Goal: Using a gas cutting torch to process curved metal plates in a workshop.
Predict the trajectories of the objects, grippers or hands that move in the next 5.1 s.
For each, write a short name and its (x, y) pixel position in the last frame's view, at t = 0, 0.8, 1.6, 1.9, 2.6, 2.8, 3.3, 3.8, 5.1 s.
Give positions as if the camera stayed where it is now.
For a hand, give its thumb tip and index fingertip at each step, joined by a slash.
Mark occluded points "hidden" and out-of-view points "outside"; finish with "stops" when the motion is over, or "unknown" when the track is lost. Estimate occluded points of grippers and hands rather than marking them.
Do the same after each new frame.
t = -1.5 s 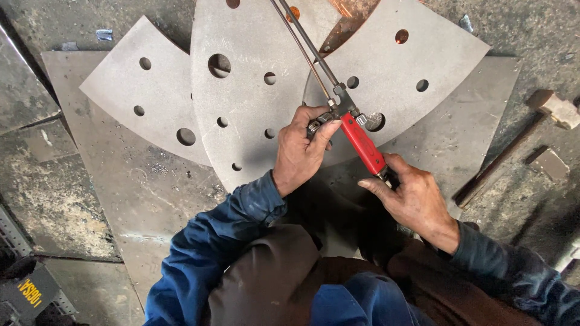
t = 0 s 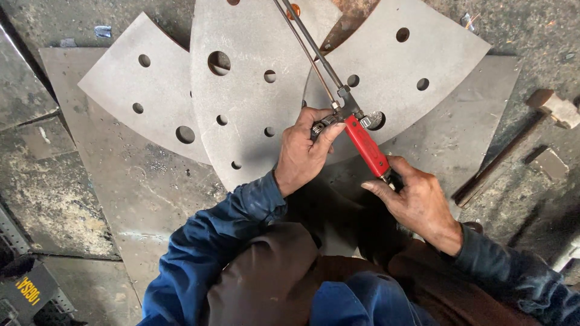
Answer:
gas cutting torch with red handle: (344, 101) (347, 102) (349, 104) (349, 105) (350, 107) (351, 108) (352, 109) (352, 110) (356, 114)
left hand: (341, 126)/(332, 119) (343, 129)/(334, 120) (345, 131)/(335, 123) (346, 132)/(337, 124) (347, 134)/(336, 127) (347, 135)/(338, 127) (348, 136)/(339, 128) (350, 139)/(340, 130) (353, 141)/(342, 134)
right hand: (366, 186)/(383, 160) (368, 188)/(386, 160) (369, 191)/(384, 161) (369, 190)/(386, 162) (370, 194)/(387, 165) (371, 194)/(386, 167) (372, 195)/(388, 168) (373, 196)/(389, 171) (375, 199)/(391, 176)

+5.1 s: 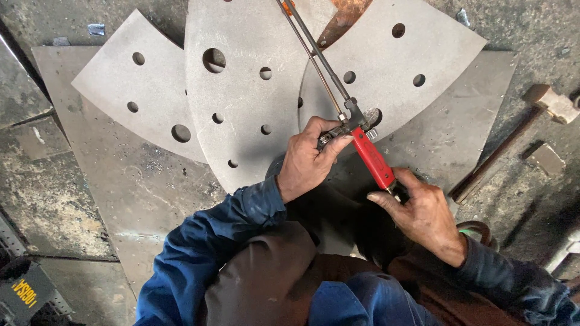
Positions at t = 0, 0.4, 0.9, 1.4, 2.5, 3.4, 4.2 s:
left hand: (348, 139)/(338, 131) (349, 140)/(338, 133) (350, 141)/(338, 133) (351, 142)/(339, 135) (354, 144)/(342, 136) (354, 147)/(343, 138) (355, 150)/(344, 141)
right hand: (371, 196)/(387, 173) (372, 198)/(388, 174) (373, 199)/(389, 174) (374, 200)/(388, 175) (377, 202)/(390, 178) (378, 205)/(390, 179) (379, 206)/(391, 182)

